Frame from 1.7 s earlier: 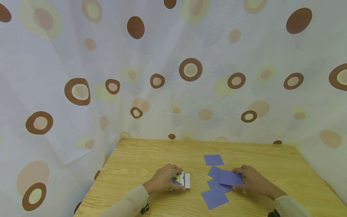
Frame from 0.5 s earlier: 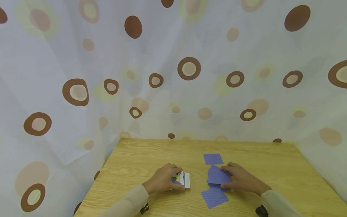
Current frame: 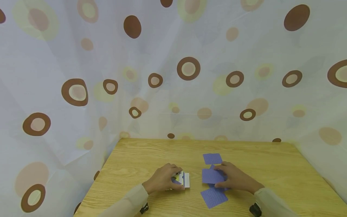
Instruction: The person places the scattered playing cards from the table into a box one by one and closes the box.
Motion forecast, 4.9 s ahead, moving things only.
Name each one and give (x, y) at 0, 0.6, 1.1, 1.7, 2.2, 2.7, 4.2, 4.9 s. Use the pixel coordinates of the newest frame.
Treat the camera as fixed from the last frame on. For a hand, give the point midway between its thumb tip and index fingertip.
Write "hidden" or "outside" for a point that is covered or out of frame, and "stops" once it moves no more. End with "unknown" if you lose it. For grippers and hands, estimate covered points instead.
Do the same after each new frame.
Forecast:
blue-backed playing card: (214, 176) (209, 176) (205, 177) (200, 176) (198, 175) (195, 177) (193, 178) (189, 178)
right hand: (216, 175) (211, 174) (208, 174) (203, 174) (201, 173) (199, 174) (193, 176) (187, 176)

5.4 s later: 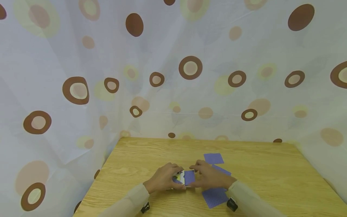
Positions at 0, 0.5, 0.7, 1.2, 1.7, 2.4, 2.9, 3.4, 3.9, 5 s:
right hand: (192, 174) (191, 176) (188, 176) (190, 175) (190, 175) (216, 168) (225, 174) (226, 174) (223, 172) (221, 168)

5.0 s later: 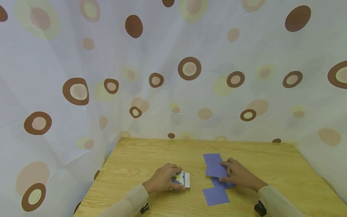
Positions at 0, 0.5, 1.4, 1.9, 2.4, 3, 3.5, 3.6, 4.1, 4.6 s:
blue-backed playing card: (216, 171) (213, 170) (206, 172) (202, 174) (198, 175) (195, 177) (195, 177) (195, 177) (193, 179) (190, 179)
right hand: (221, 168) (217, 169) (211, 171) (207, 172) (203, 172) (200, 174) (200, 174) (200, 175) (198, 176) (191, 175)

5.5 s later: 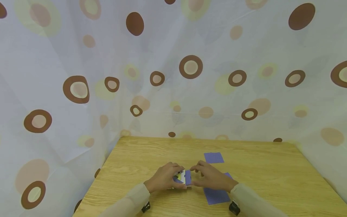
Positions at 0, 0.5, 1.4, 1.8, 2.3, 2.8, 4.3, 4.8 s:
right hand: (193, 173) (191, 173) (191, 175) (192, 176) (192, 173) (209, 160) (218, 159) (217, 161)

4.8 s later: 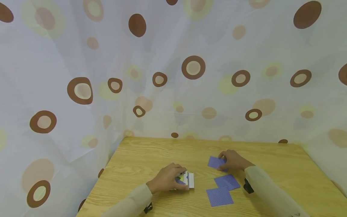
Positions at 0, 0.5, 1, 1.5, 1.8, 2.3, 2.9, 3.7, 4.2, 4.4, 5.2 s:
blue-backed playing card: (217, 163) (215, 166) (215, 165) (218, 165) (219, 166) (219, 168) (216, 172) (210, 176) (205, 178) (204, 178) (199, 179)
right hand: (220, 162) (218, 164) (218, 163) (219, 164) (220, 165) (220, 167) (217, 170) (211, 173) (207, 176) (206, 176) (201, 176)

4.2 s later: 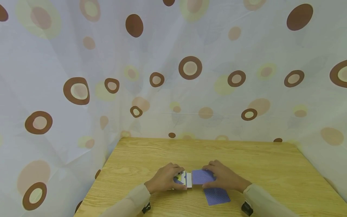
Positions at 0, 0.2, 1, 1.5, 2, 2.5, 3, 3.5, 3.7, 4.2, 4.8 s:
blue-backed playing card: (202, 177) (201, 177) (197, 178) (196, 178) (192, 178) (192, 178) (190, 179) (187, 178) (187, 179) (186, 179) hidden
right hand: (204, 175) (203, 175) (198, 175) (196, 176) (191, 176) (194, 174) (194, 175) (189, 174) (191, 174) (192, 173) (215, 173)

